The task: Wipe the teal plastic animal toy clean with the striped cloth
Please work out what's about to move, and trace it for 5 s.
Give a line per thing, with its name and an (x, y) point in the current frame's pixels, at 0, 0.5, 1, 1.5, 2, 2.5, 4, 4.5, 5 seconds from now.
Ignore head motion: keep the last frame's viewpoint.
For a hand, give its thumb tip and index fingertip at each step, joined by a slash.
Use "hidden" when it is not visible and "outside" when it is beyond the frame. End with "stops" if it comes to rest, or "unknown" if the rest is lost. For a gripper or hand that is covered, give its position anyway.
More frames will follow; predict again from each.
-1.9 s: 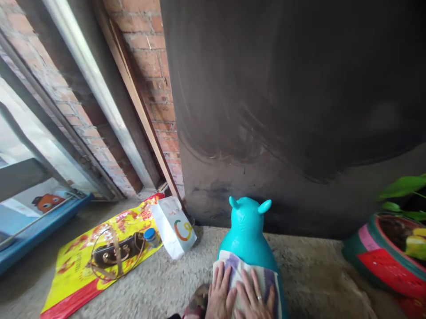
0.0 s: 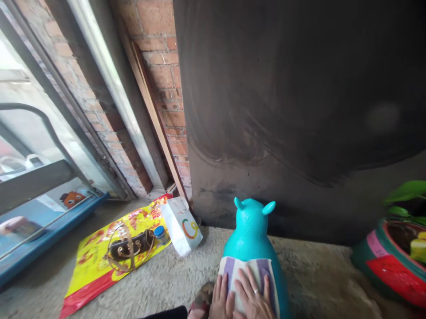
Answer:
white and purple striped cloth: (246, 285) (243, 283) (244, 276) (245, 298) (243, 276) (245, 289) (245, 265) (249, 282) (249, 273)
right hand: (236, 300)/(232, 283) (236, 297)/(231, 279) (236, 292)/(229, 270) (237, 318)/(235, 299) (233, 298)/(231, 274) (242, 299)/(237, 290) (243, 264)/(253, 248) (249, 290)/(266, 275) (259, 276)/(271, 261)

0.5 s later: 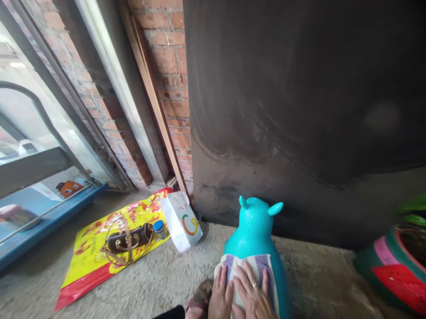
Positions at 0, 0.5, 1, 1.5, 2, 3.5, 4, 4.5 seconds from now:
white and purple striped cloth: (245, 284) (246, 276) (246, 299) (245, 277) (246, 289) (247, 265) (251, 283) (251, 274)
right hand: (237, 298)/(232, 279) (238, 294)/(231, 270) outside/(237, 301) (235, 300)/(233, 275) (244, 301)/(238, 291) (246, 264)/(256, 248) (251, 291)/(269, 277) (262, 277)/(275, 263)

